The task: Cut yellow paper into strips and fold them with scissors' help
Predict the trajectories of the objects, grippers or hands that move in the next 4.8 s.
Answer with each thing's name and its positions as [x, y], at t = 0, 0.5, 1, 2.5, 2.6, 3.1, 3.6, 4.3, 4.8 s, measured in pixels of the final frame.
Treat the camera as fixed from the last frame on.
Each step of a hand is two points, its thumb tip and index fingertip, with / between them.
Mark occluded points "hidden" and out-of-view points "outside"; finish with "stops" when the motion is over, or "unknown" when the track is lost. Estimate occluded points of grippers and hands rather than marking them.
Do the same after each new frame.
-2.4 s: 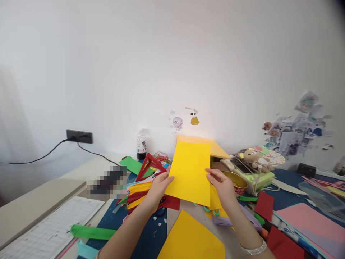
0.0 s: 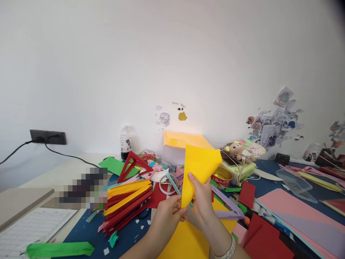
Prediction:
rectangular yellow paper sheet: [197, 168] [201, 166] [199, 167] [197, 165] [194, 165] [193, 167] [194, 168] [191, 171] [187, 174]
left hand: [187, 210]/[190, 204] [193, 208]/[184, 208] [191, 204]/[180, 209] [191, 203]/[183, 209] [187, 199]/[181, 206] [189, 201]/[183, 209] [191, 205]/[184, 209] [191, 203]/[185, 207] [189, 200]/[186, 219]
right hand: [190, 173]/[195, 171] [194, 170]/[198, 165] [194, 170]/[197, 165] [191, 173]/[194, 168] [188, 173]/[191, 168] [186, 175]/[190, 168] [187, 175]/[191, 170] [184, 177]/[187, 172] [180, 179]/[185, 173]

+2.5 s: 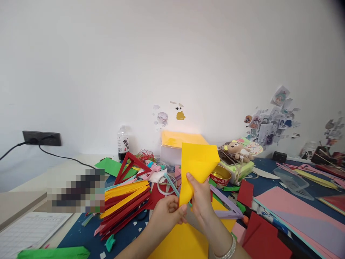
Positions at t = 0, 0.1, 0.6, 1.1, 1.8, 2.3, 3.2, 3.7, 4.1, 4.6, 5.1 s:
rectangular yellow paper sheet: [196, 165] [192, 166] [192, 167] [192, 169] [189, 171] [185, 174] [178, 172] [180, 175] [182, 174] [182, 174] [175, 178]
left hand: [189, 203]/[181, 210] [186, 200]/[179, 207] [187, 202]/[181, 210] [189, 206]/[182, 210] [190, 204]/[184, 208] [187, 201]/[185, 220] [180, 195]/[178, 207] [180, 199]/[178, 210] [181, 201]/[179, 213] [176, 198]/[173, 213] [166, 184]/[167, 195]
right hand: [189, 173]/[193, 168] [186, 174]/[189, 168] [184, 176]/[189, 168] [185, 176]/[189, 170] [182, 177]/[185, 172] [179, 179]/[184, 174] [181, 178]/[184, 194] [191, 172]/[188, 184] [197, 168]/[194, 178] [203, 165]/[204, 176] [190, 172]/[186, 171]

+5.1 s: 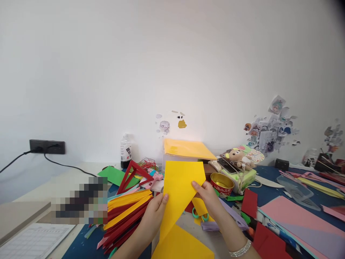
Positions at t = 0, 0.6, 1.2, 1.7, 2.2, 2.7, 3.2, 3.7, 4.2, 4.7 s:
rectangular yellow paper sheet: [180, 187] [178, 186] [176, 184] [178, 185] [178, 184] [173, 183] stops
left hand: [170, 193]/[171, 205] [168, 191]/[169, 202] [167, 189]/[170, 198] [169, 190]/[169, 201] [170, 191]/[173, 195] [160, 187]/[162, 184] stops
right hand: [194, 180]/[189, 180] [197, 179]/[189, 182] [201, 175]/[190, 177] [200, 176]/[194, 182] [200, 176]/[194, 180] [195, 179]/[190, 186] [194, 179]/[189, 182] [196, 177]/[189, 180] [191, 180]/[184, 185] [188, 183]/[183, 192]

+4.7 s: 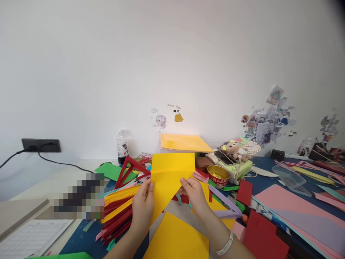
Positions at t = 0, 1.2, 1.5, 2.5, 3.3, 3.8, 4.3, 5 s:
rectangular yellow paper sheet: [169, 176] [171, 181] [167, 184] [145, 170] [150, 170] [152, 170] [152, 168] [156, 170]
mint green scissors: [191, 205] [191, 205] [191, 205] hidden [171, 190] [171, 193] [179, 184] [188, 175]
left hand: [154, 183]/[156, 179] [159, 182]/[161, 184] [154, 178]/[158, 185] [155, 180]/[158, 197] [157, 181]/[170, 174] [158, 182]/[169, 174] [159, 181]/[163, 192] [163, 183]/[167, 200]
right hand: [182, 176]/[179, 185] [190, 173]/[192, 189] [186, 176]/[191, 194] [191, 204]/[197, 200] [166, 195]/[167, 197] [175, 190]/[174, 181] [178, 184]/[177, 176] [180, 179]/[181, 175]

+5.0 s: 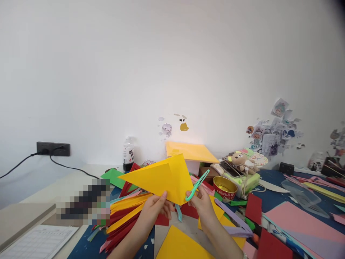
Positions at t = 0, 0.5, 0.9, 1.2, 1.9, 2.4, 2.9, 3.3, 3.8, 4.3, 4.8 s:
rectangular yellow paper sheet: [163, 179] [162, 182] [138, 170] [155, 176] [157, 175] [155, 174] [155, 175] [155, 175] [156, 175] stops
mint green scissors: [197, 186] [195, 188] [176, 210] [177, 213] [178, 212] [176, 210] stops
left hand: [171, 193]/[175, 212] [178, 199]/[177, 212] [160, 183]/[161, 201] [171, 191]/[166, 211] [171, 194]/[167, 215] [170, 192]/[167, 215] [166, 188]/[164, 208] [168, 189]/[165, 212] [164, 188]/[166, 197] [167, 190]/[165, 202] [167, 189]/[165, 203]
right hand: [187, 190]/[188, 186] [186, 190]/[187, 185] [172, 218]/[170, 211] [171, 225]/[165, 217] [173, 226]/[168, 220] [171, 225]/[170, 221] [168, 226]/[171, 225] [168, 225]/[170, 223] [167, 224]/[170, 223] [169, 223]/[170, 222] [168, 221]/[167, 221]

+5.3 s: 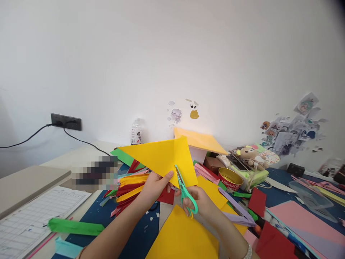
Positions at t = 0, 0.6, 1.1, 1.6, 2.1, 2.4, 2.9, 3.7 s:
rectangular yellow paper sheet: [165, 159] [172, 165] [171, 168] [169, 166] [169, 166] [171, 168] [170, 167] [172, 170]
mint green scissors: [184, 190] [187, 189] [187, 190] [187, 190] [186, 189] [188, 188] stops
left hand: [176, 171]/[173, 181] [182, 180]/[181, 190] [180, 176]/[178, 194] [179, 175]/[174, 194] [179, 174]/[173, 194] [181, 177]/[174, 196] [180, 176]/[174, 195] [184, 179]/[179, 194]
right hand: [183, 199]/[176, 199] [187, 196]/[183, 203] [188, 197]/[178, 206] [182, 197]/[180, 202] [180, 197]/[181, 202] [182, 196]/[182, 201] [181, 195]/[183, 200] [183, 193]/[187, 197]

